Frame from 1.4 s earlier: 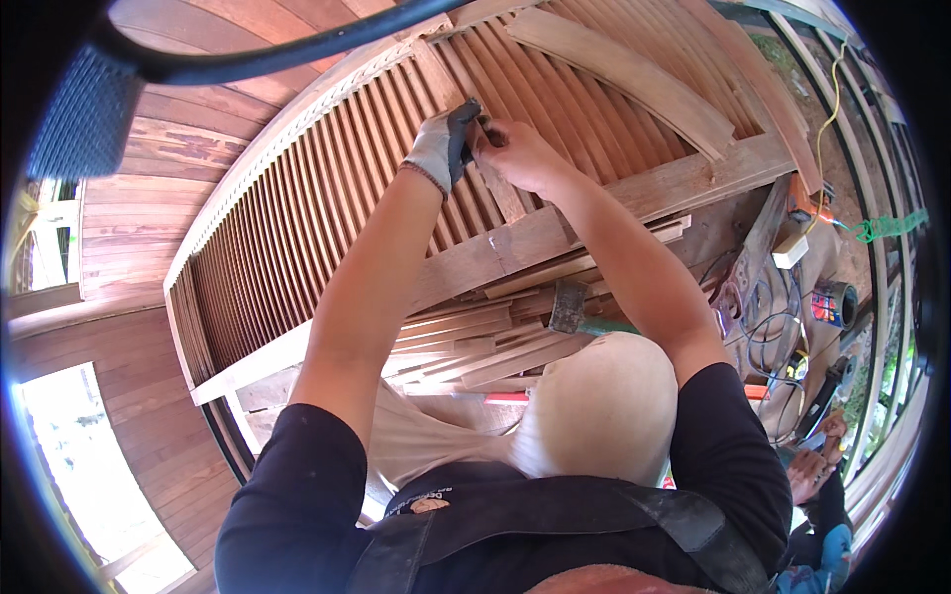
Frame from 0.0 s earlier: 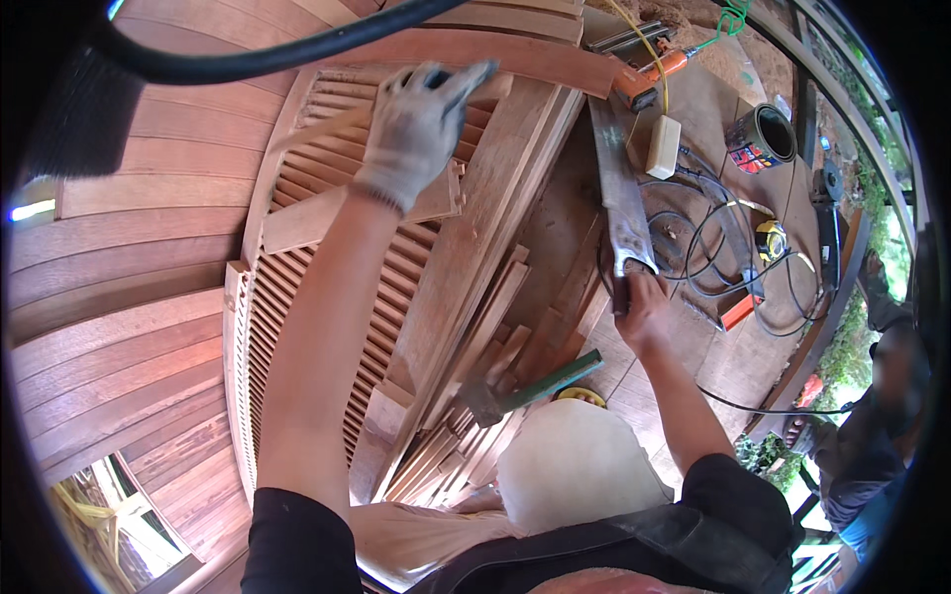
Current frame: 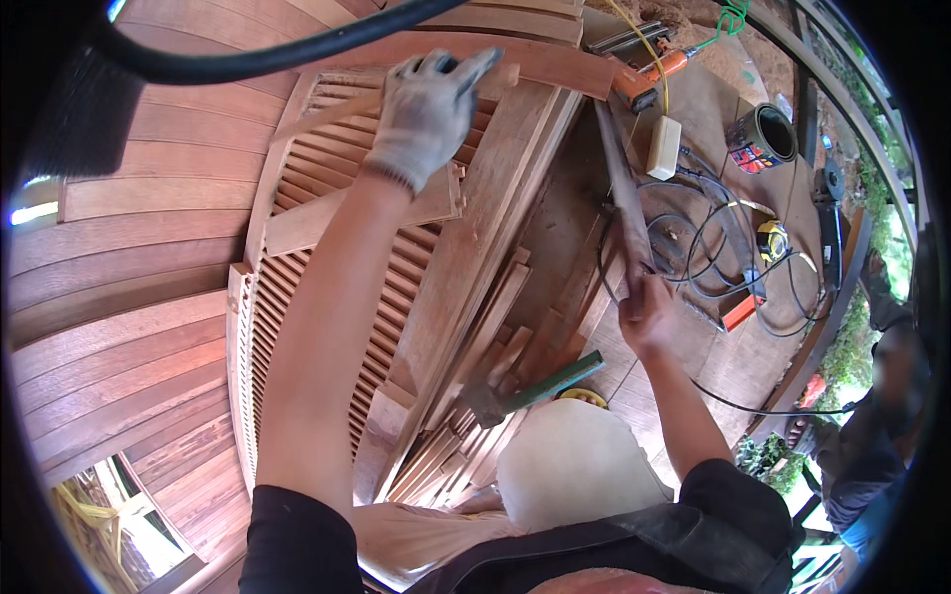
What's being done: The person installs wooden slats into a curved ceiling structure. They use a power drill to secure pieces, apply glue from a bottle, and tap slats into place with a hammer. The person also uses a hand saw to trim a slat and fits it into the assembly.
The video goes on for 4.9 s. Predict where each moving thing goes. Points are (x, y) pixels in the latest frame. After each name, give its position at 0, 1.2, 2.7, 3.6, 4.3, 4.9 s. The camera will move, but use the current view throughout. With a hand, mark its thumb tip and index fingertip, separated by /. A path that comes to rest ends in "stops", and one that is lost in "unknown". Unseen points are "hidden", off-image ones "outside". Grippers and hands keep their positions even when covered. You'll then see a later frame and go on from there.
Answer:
narrow wooden slat: (386, 98) (424, 70) (423, 73) hidden (421, 68) (419, 70)
hand saw with brown handle: (624, 205) (595, 134) (615, 136) (614, 132) (624, 145) (659, 145)
left hand: (468, 101)/(487, 65) (511, 66)/(489, 28) (504, 70)/(468, 26) unknown
right hand: (631, 296)/(636, 281) (644, 255)/(658, 251) (677, 233)/(680, 226) (669, 219)/(675, 221) (669, 227)/(675, 230) (659, 231)/(669, 235)

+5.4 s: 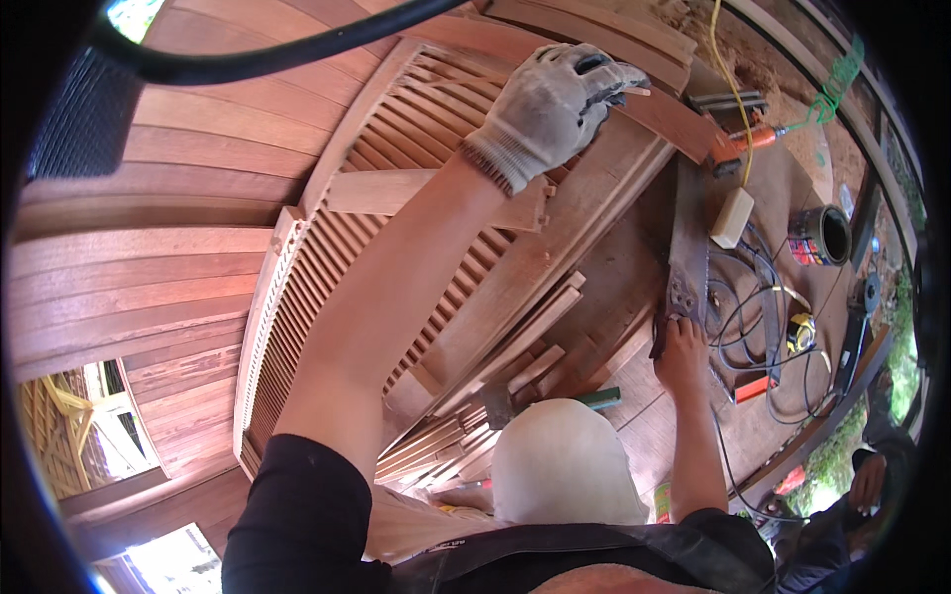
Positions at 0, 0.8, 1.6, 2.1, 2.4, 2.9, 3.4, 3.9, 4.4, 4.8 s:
narrow wooden slat: (602, 92) (256, 385) (312, 327) (355, 290) (349, 295) (351, 294) (357, 291) (355, 310) (360, 325) (359, 328)
left hand: (607, 100)/(629, 76) (167, 398)/(186, 413) (316, 331)/(318, 314) (372, 315)/(377, 305) (369, 319)/(373, 307) (383, 307)/(380, 298) (375, 335)/(371, 324) (432, 419)/(392, 375) (436, 430)/(396, 390) (433, 431)/(397, 398)
right hand: (661, 337)/(666, 325) (360, 370)/(359, 362) (338, 356)/(346, 331) (365, 308)/(373, 304) (363, 308)/(375, 311) (363, 306)/(376, 307) (359, 305)/(371, 297) (353, 316)/(365, 315) (352, 324)/(367, 331) (356, 327)/(361, 335)

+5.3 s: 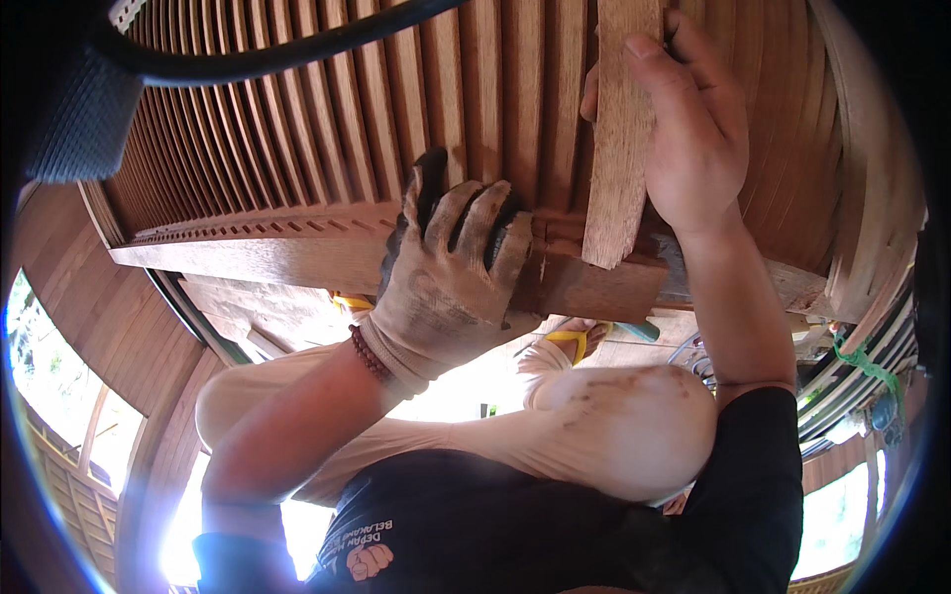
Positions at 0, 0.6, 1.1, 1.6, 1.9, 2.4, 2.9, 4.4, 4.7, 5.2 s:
narrow wooden slat: (627, 74) (625, 54) (582, 69) (588, 31) outside outside outside outside stops
wide wooden plank: (869, 148) (869, 148) (869, 148) (869, 148) (869, 148) (869, 148) (869, 148) (869, 148) (869, 148) (833, 78)
left hand: (523, 281)/(510, 217) (513, 267)/(500, 229) (514, 256)/(502, 233) (520, 274)/(507, 228) (529, 285)/(506, 220) (524, 275)/(505, 210) (526, 269)/(503, 205) (518, 266)/(506, 176) (517, 265)/(507, 175) (517, 256)/(512, 162)
right hand: (639, 45)/(630, 8) (651, 49)/(615, 32) (585, 90)/(575, 46) (565, 81)/(599, 79) (559, 83)/(600, 95) (563, 71)/(595, 85) (558, 56)/(591, 69) (664, 229)/(681, 152) (687, 200)/(747, 145) (816, 176)/(873, 159)

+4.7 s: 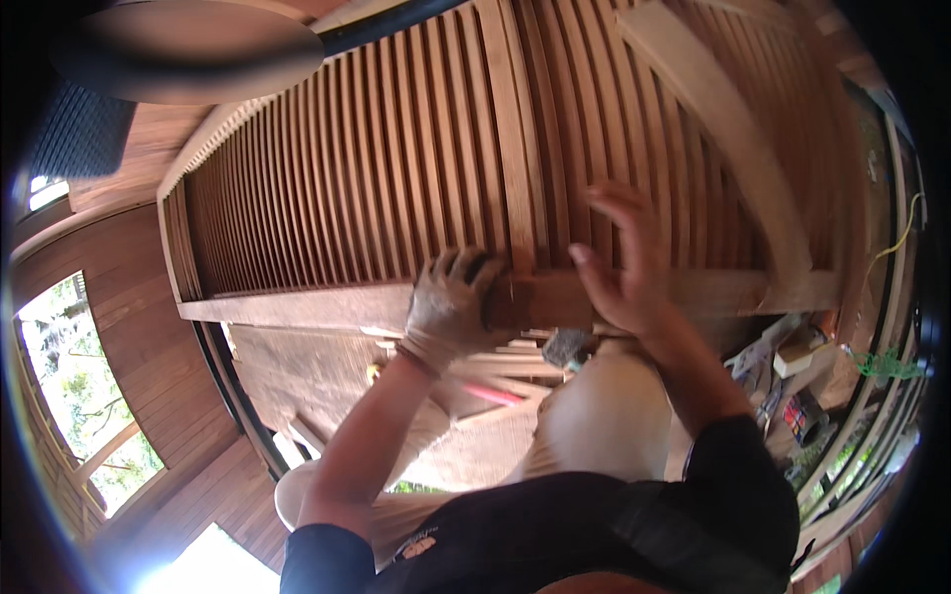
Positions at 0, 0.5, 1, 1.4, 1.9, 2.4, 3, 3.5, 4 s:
narrow wooden slat: (510, 126) (510, 126) (510, 126) (510, 126) (510, 126) (510, 126) (510, 126) (512, 123) (547, 145)
wide wooden plank: (740, 134) (715, 109) (606, 121) (584, 103) (584, 102) (585, 107) (636, 119) stops
left hand: (513, 323)/(498, 257) (514, 319)/(503, 251) (530, 309)/(517, 240) (538, 309)/(526, 242) (545, 308)/(534, 242) (544, 311)/(538, 243) (532, 305)/(517, 241) (532, 312)/(517, 250) (535, 314)/(523, 244)
right hand: (592, 237)/(612, 187) (732, 196)/(780, 150) (582, 168)/(663, 130) (557, 153)/(643, 114) (555, 148)/(646, 109) (560, 142)/(642, 108) (555, 139)/(599, 114) (534, 139)/(555, 129) (561, 159)/(567, 152)

